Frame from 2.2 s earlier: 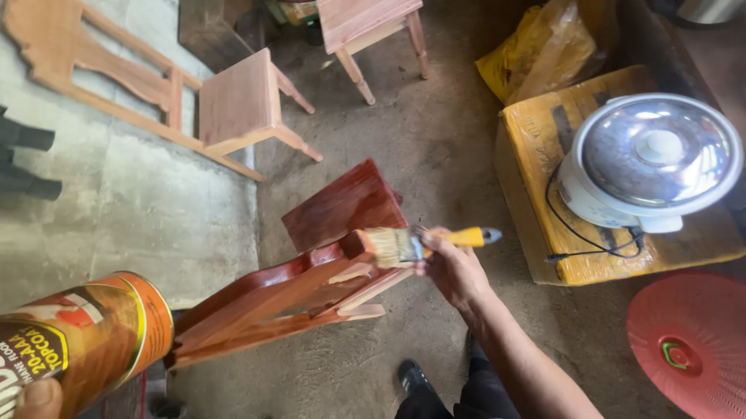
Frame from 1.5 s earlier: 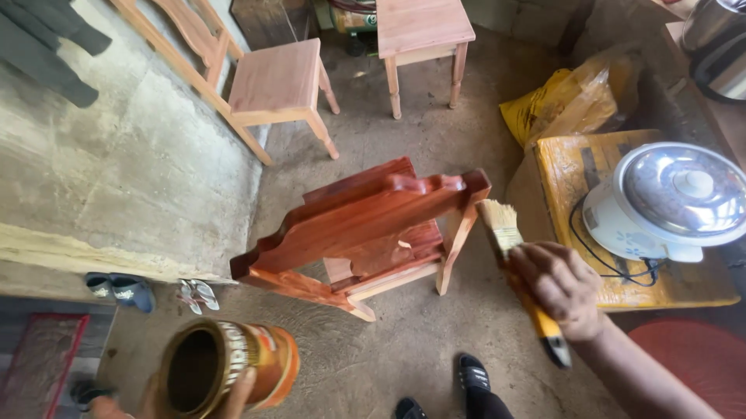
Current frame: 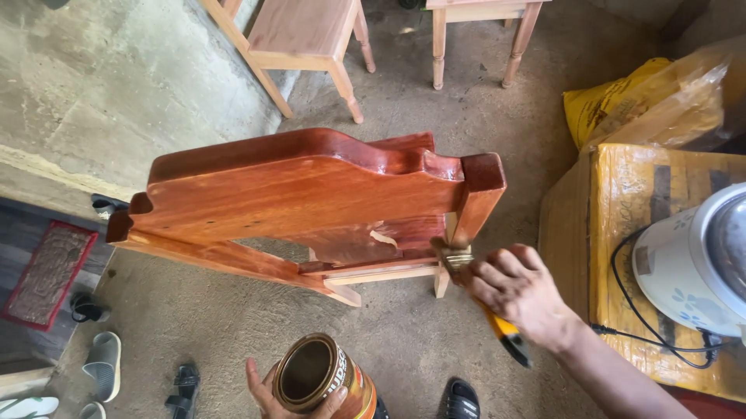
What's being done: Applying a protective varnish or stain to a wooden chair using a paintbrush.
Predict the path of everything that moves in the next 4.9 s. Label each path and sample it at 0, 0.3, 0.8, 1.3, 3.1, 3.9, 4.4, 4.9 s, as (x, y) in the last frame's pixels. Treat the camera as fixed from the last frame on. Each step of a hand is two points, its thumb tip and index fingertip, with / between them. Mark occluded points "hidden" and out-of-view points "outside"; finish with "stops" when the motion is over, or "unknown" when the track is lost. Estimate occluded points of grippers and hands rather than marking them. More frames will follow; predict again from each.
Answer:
yellow-handled paintbrush: (480, 299) (483, 307) (514, 321) (476, 312) (451, 305) (438, 302) (433, 311) (443, 295)
open orange varnish can: (324, 379) (324, 383) (323, 383) (328, 379) hidden hidden (271, 351) (269, 350)
right hand: (490, 293)/(467, 273) (476, 299)/(472, 287) (506, 312)/(484, 287) (472, 309)/(466, 295) (452, 295)/(447, 292) (419, 295)/(418, 292) (414, 309)/(423, 299) (416, 297)/(416, 283)

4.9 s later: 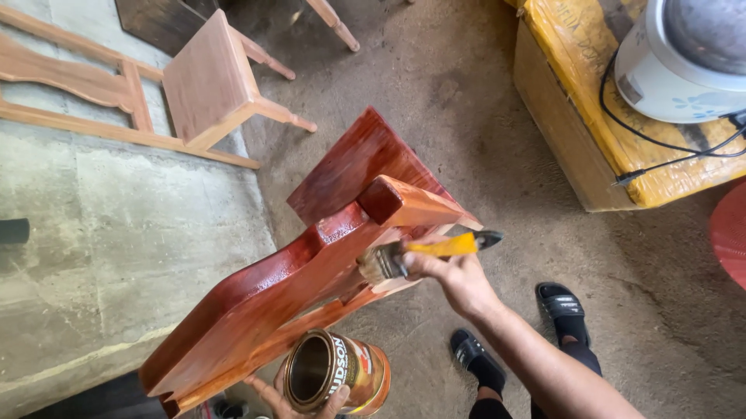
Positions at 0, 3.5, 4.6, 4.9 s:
yellow-handled paintbrush: (427, 251) (452, 251) (452, 275) (426, 286)
open orange varnish can: (336, 374) (340, 379) (338, 381) (337, 393)
left hand: (335, 385)/(245, 378) (341, 400)/(244, 375) (346, 409)/(251, 360) (349, 418)/(256, 355)
right hand: (405, 268)/(401, 256) (440, 243)/(444, 227) (441, 266)/(442, 264) (410, 275)/(413, 275)

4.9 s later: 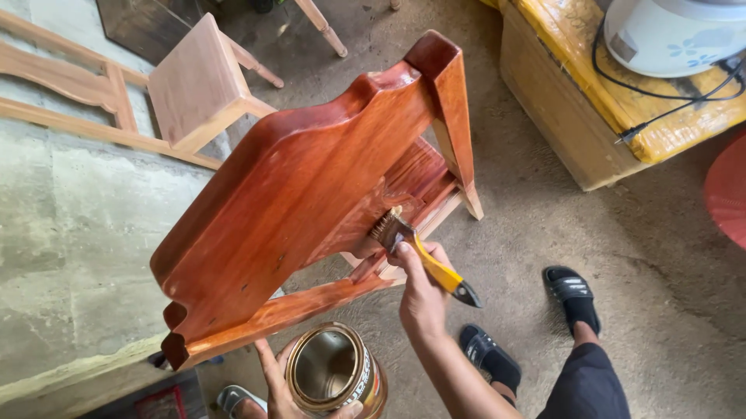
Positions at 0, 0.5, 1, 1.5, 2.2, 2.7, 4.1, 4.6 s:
yellow-handled paintbrush: (424, 257) (441, 246) (421, 213) (432, 238) (373, 232) (368, 249) (267, 249) (285, 249)
open orange varnish can: (337, 372) (330, 379) (355, 359) (356, 341) (398, 294) (396, 291) (392, 288) (389, 289)
left hand: (351, 397)/(250, 338) (354, 402)/(247, 345) (370, 378)/(262, 351) (370, 352)/(265, 342) (410, 297)/(342, 277) (414, 292)/(341, 287) (409, 294)/(340, 283) (405, 294)/(337, 282)
right hand: (408, 246)/(410, 248) (428, 239)/(432, 237) (421, 214)/(416, 209) (412, 237)/(413, 232) (367, 243)/(354, 238) (368, 257)/(350, 261) (284, 268)/(283, 256) (297, 263)/(292, 249)

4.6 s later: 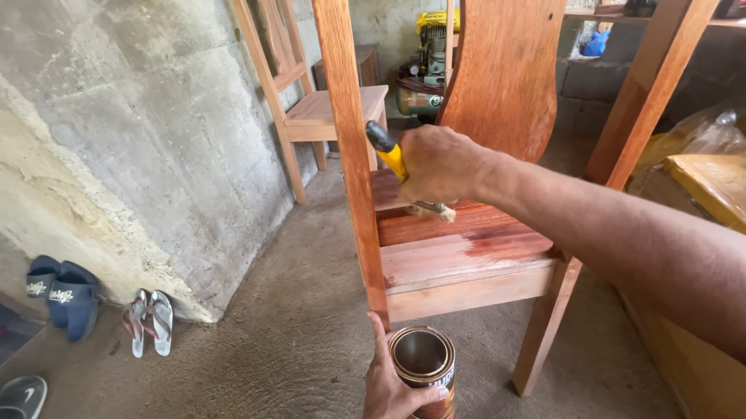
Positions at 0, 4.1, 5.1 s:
yellow-handled paintbrush: (402, 169) (686, 21) hidden
right hand: (400, 192)/(404, 180) outside outside

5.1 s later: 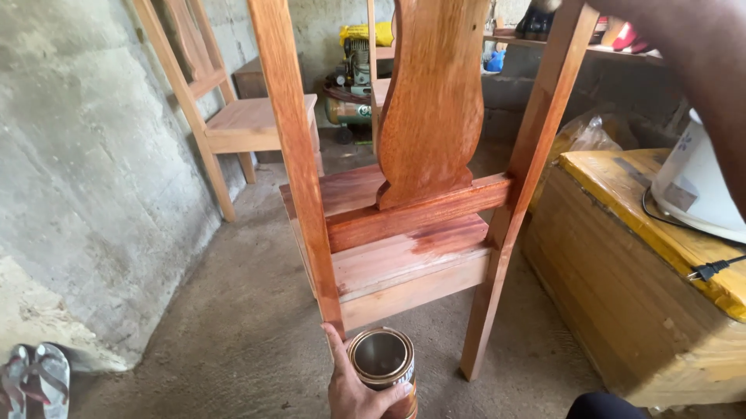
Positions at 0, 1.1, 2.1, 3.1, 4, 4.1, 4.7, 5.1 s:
yellow-handled paintbrush: hidden (495, 362) (460, 373) (514, 301) (530, 98) (532, 70) (511, 42) (524, 45)
open orange varnish can: (382, 370) (409, 379) (446, 382) (403, 353) (355, 353) (355, 350) (358, 353) (360, 355)
left hand: (404, 386)/(316, 326) (436, 408)/(360, 347) (459, 404)/(417, 343) (431, 374)/(355, 332) (389, 371)/(288, 342) stops
right hand: (528, 20)/(537, 21) (467, 378)/(461, 356) (454, 383)/(446, 364) (498, 300)/(497, 303) unknown

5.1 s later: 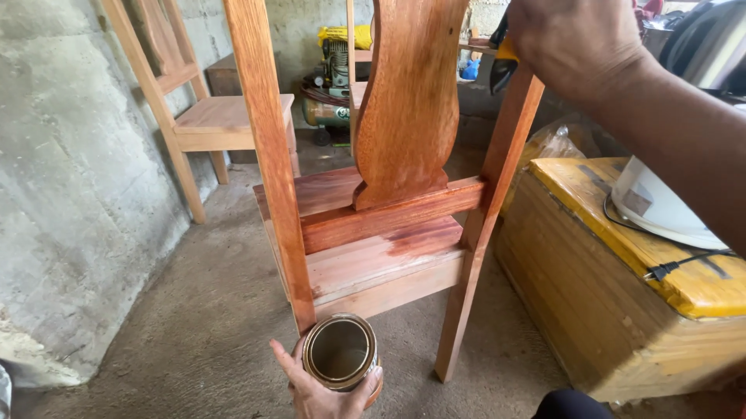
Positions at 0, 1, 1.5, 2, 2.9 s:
yellow-handled paintbrush: (508, 52) (526, 32) (456, 54) (359, 33) (361, 56)
right hand: (541, 36)/(544, 18) (520, 42)/(541, 31) (417, 40)/(421, 32) (329, 28)/(337, 9) outside

